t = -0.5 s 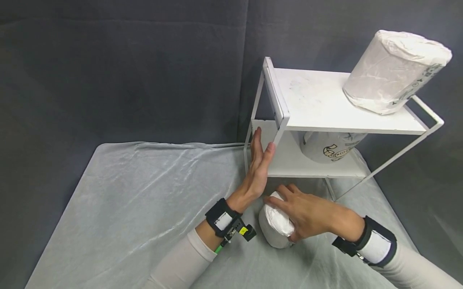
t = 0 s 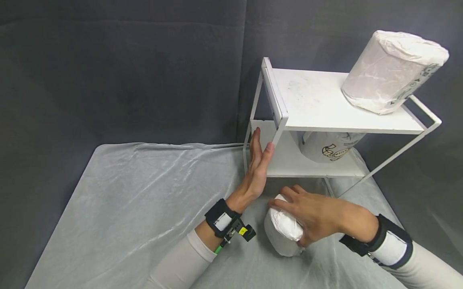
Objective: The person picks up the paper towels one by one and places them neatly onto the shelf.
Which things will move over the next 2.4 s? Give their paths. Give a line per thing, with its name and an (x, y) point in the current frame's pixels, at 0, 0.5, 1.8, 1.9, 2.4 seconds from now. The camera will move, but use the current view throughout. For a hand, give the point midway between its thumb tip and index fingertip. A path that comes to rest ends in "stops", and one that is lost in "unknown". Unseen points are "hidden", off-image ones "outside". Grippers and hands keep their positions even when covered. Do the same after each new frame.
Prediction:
white wrapped paper towel roll: (284, 229) (292, 226) (329, 207) (334, 201) (358, 182)
right hand: (280, 221) (287, 218) (324, 196) (326, 193) (351, 171)

